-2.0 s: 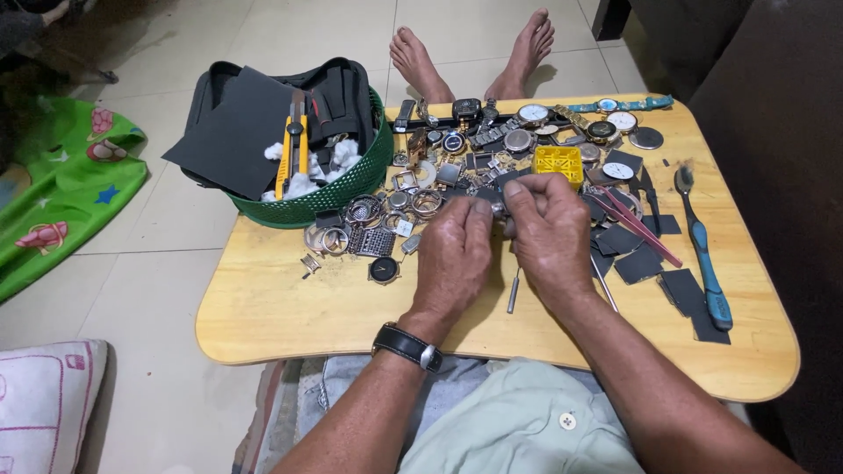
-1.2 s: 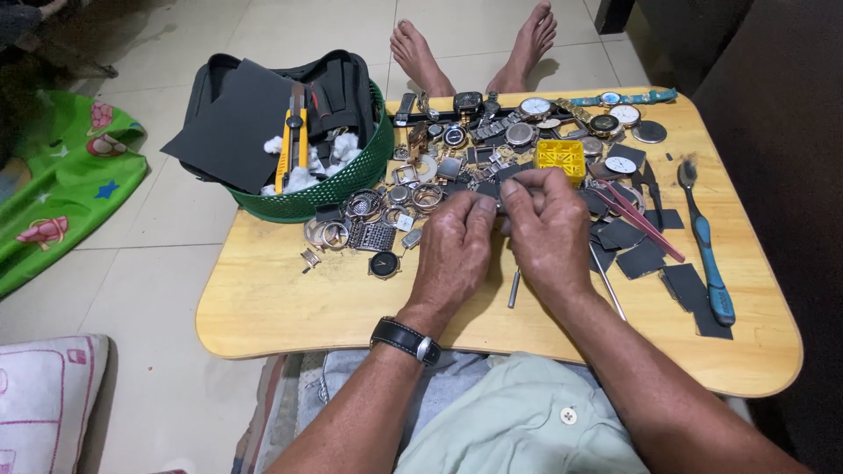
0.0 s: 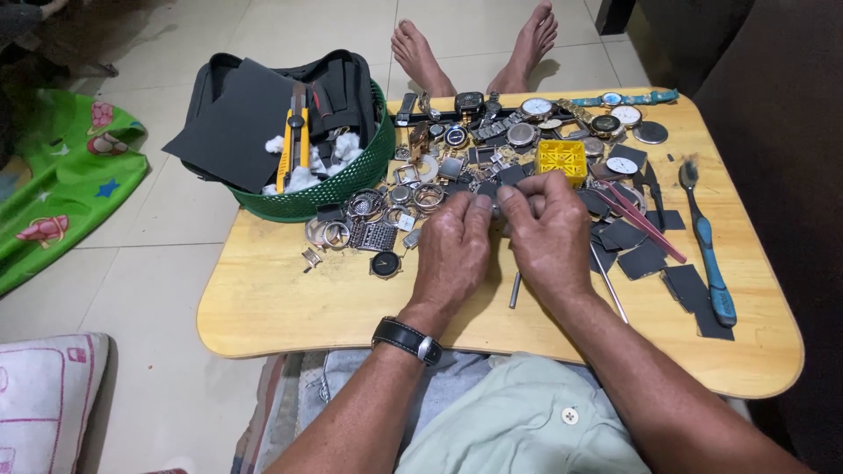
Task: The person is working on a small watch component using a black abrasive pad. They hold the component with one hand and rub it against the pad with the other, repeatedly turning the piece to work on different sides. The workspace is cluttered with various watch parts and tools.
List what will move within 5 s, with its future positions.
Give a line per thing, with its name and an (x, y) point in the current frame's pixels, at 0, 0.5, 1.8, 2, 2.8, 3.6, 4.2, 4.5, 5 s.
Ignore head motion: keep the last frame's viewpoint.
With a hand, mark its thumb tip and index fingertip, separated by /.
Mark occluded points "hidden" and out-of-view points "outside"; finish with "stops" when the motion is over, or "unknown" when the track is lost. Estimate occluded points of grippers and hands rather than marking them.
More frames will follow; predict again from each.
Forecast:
left hand: (477, 201)/(495, 219) (477, 201)/(489, 219) (467, 197)/(485, 213) (473, 200)/(489, 214) (481, 201)/(493, 219) (495, 223)/(501, 221) (495, 225)/(497, 219) (491, 223)/(498, 217) (491, 220)/(500, 212)

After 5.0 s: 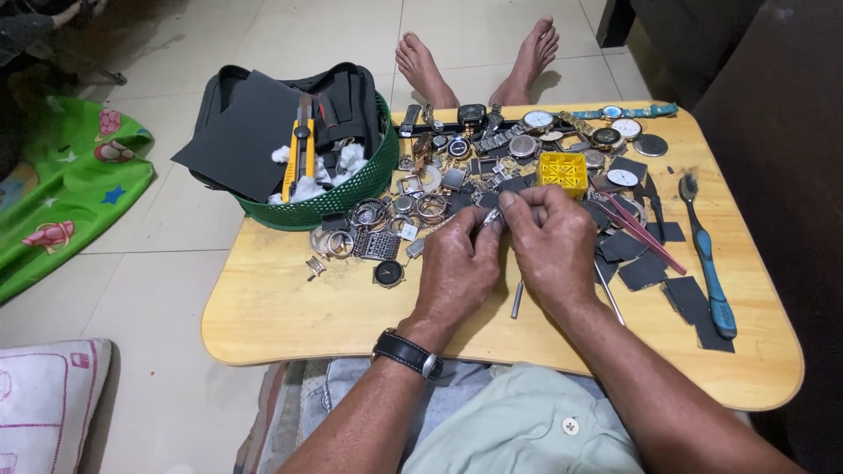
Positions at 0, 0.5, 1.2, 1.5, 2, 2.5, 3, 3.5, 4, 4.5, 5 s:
right hand: (517, 196)/(519, 204) (512, 195)/(515, 201) (521, 195)/(526, 200) (518, 199)/(521, 201) (512, 198)/(516, 202) (500, 203)/(507, 206) (504, 204)/(509, 209) (499, 206)/(505, 212) (508, 199)/(515, 203) stops

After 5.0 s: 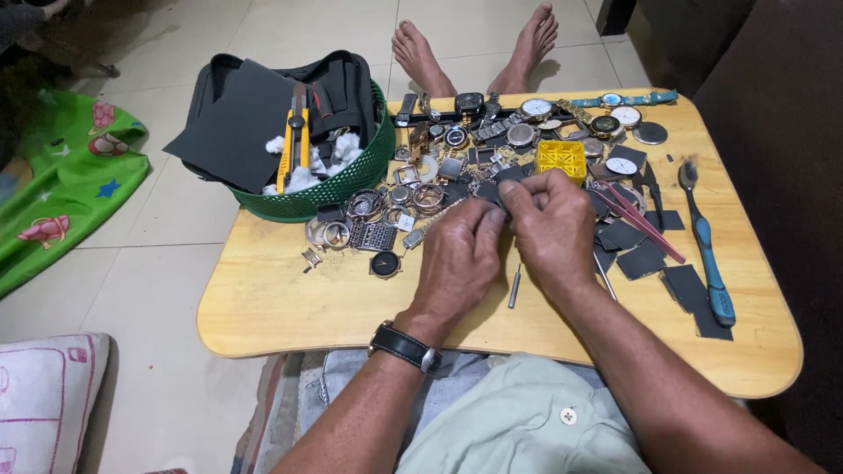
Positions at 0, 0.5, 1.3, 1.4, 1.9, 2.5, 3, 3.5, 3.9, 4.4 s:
left hand: (496, 210)/(506, 218) (499, 209)/(510, 210) (496, 206)/(504, 225) (495, 205)/(504, 226) (493, 207)/(506, 227) (484, 209)/(498, 229) (482, 210)/(498, 228) (475, 210)/(493, 224) (480, 208)/(494, 228) (487, 208)/(498, 227)
right hand: (513, 189)/(516, 193) (510, 185)/(509, 193) (512, 181)/(510, 178) (509, 183)/(508, 179) (506, 184)/(501, 178) (501, 187)/(502, 185) (497, 184)/(506, 189) (499, 188)/(509, 196) stops

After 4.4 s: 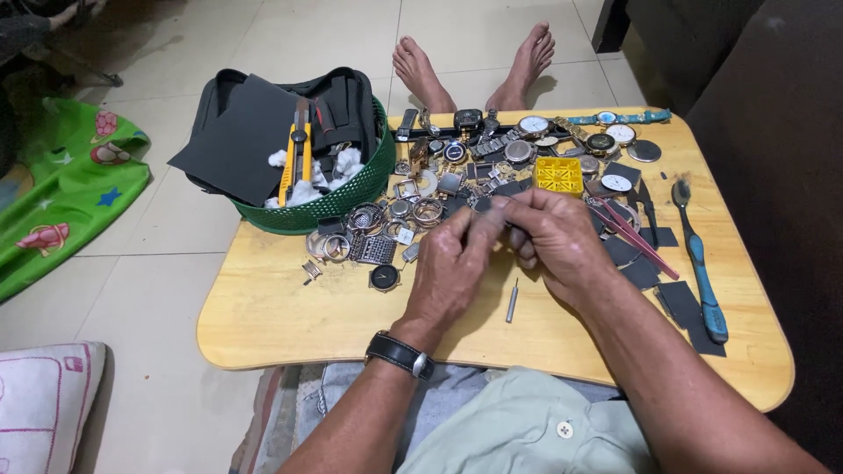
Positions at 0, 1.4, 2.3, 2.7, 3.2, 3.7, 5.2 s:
small black abrasive pad: (497, 211) (496, 210) (506, 216) (510, 222) (509, 220) (506, 212) (502, 218)
left hand: (484, 222)/(495, 241) (498, 233)/(507, 243) (508, 241)/(520, 250) (503, 237)/(513, 241) (514, 244)/(520, 254) (505, 236)/(513, 247) (498, 227)/(507, 244)
right hand: (497, 199)/(505, 210) (498, 203)/(508, 203) (507, 203)/(503, 191) (507, 209)/(503, 194) (499, 203)/(494, 195) (509, 202)/(505, 194) (499, 202)/(496, 197)

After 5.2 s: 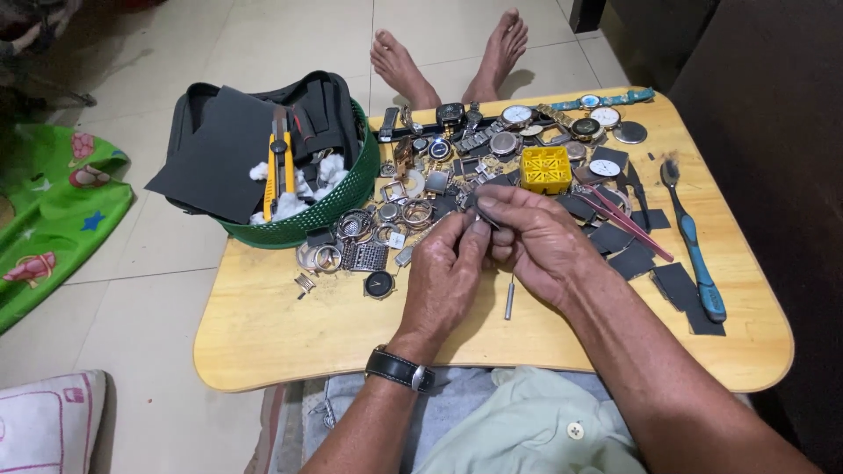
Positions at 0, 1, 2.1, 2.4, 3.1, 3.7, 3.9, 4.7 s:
silver metal watch case ring: (479, 220) (476, 221) (466, 221) (485, 224) (487, 228) (471, 251) (470, 249) (492, 238)
small black abrasive pad: (486, 215) (475, 209) (469, 211) (476, 213) (481, 217) (475, 234) (471, 232) (490, 219)
left hand: (481, 225)/(493, 241) (476, 223)/(495, 246) (453, 213)/(469, 240) (484, 227)/(496, 247) (473, 234)/(494, 244) (493, 255)/(482, 246) (487, 252)/(481, 239) (505, 247)/(505, 254)
right hand: (482, 200)/(479, 194) (472, 195)/(469, 194) (462, 201)/(462, 203) (468, 197)/(464, 199) (475, 202)/(475, 197) (467, 208)/(472, 195) (463, 211)/(467, 197) (478, 195)/(481, 194)

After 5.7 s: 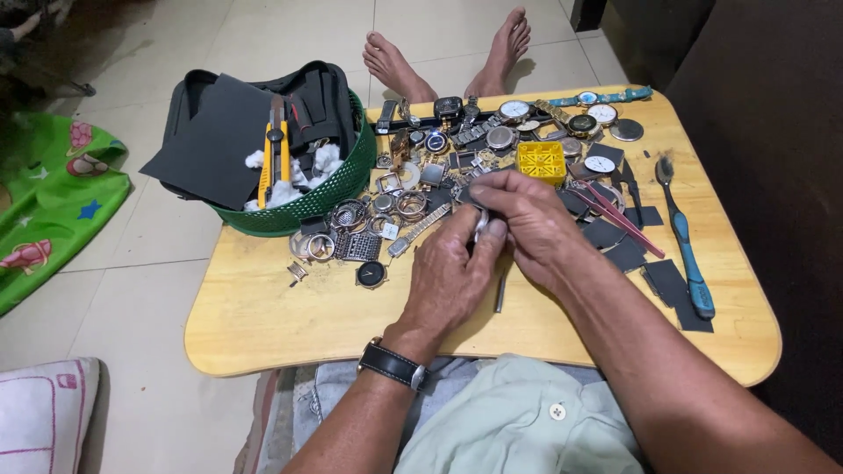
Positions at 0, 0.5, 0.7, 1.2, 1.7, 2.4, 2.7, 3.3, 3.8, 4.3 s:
silver metal watch case ring: (481, 225) (484, 215) (490, 219) (493, 231) (479, 217) (466, 208) (466, 200) (461, 205) (466, 209) (477, 217)
small black abrasive pad: (477, 204) (477, 202) (481, 207) (484, 221) (492, 201) (478, 195) (482, 191) (475, 205) (472, 205) (472, 194)
left hand: (500, 226)/(497, 236) (486, 217)/(496, 232) (499, 224)/(495, 250) (495, 242)/(488, 260) (488, 214)/(449, 194) (448, 201)/(455, 208) (456, 199)/(461, 200) (442, 194)/(466, 208) (455, 201)/(474, 217) (474, 223)/(487, 215)
right hand: (477, 192)/(477, 183) (478, 192)/(469, 184) (480, 192)/(473, 187) (464, 206)/(462, 195) (489, 186)/(491, 179) (482, 176)/(481, 176) (484, 177)/(473, 168) (466, 180)/(469, 173) (465, 182)/(465, 173) (478, 182)/(483, 169)

